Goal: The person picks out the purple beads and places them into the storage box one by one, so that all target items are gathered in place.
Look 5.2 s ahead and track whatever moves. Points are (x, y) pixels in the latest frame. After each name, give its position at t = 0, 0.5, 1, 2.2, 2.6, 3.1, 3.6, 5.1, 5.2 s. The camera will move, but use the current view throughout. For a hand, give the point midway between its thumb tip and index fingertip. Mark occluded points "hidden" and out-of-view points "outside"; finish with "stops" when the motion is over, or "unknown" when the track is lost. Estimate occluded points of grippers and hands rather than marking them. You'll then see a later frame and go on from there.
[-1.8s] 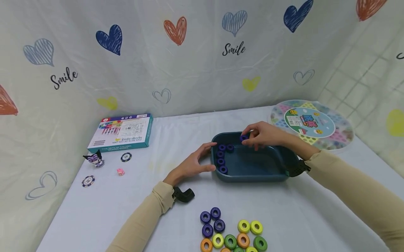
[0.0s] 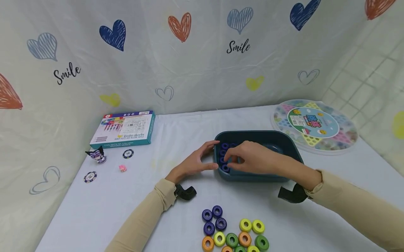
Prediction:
purple ring bead: (217, 211) (217, 210) (223, 206) (261, 205) (264, 204) (265, 183) (256, 153) (251, 147) (251, 147)
right hand: (233, 166) (220, 213) (226, 211) (267, 207) (270, 207) (271, 185) (263, 154) (256, 148) (256, 147)

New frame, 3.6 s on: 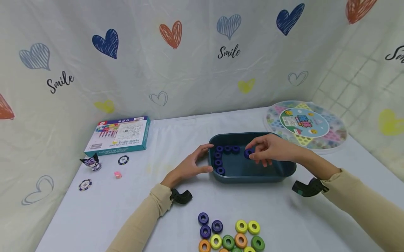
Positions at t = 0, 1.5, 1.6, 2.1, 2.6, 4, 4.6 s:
purple ring bead: (217, 227) (217, 227) (217, 227) (217, 227) (217, 227) (218, 220) (229, 209)
right hand: (255, 154) (250, 149) (250, 148) (249, 145) (240, 157) (221, 225) (232, 213)

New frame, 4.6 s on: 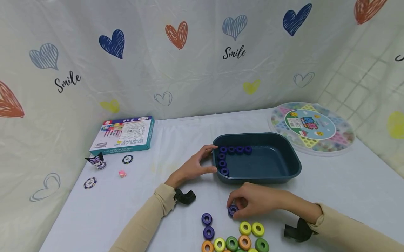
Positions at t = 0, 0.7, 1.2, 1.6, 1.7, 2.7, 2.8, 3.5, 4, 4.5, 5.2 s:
purple ring bead: (233, 211) (253, 205) (256, 205) (257, 205) (257, 206) (249, 164) (248, 160) (237, 148) (233, 157) stops
right hand: (237, 215) (257, 208) (262, 208) (263, 208) (263, 208) (254, 166) (254, 161) (240, 150) (238, 159) (237, 157) (220, 195)

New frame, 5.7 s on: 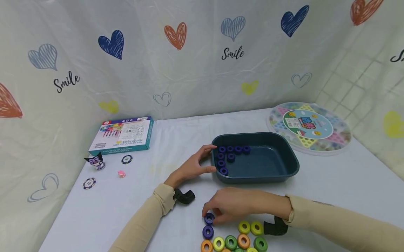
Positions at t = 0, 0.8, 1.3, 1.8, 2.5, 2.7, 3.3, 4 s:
purple ring bead: (209, 218) (234, 209) (243, 157) (243, 145) (241, 158) stops
purple ring bead: (208, 232) (208, 232) (208, 232) (208, 232) (208, 232) (208, 232) (208, 232) (216, 220)
right hand: (214, 222) (239, 211) (248, 160) (246, 148) (248, 156) (240, 157) (214, 232) (219, 227)

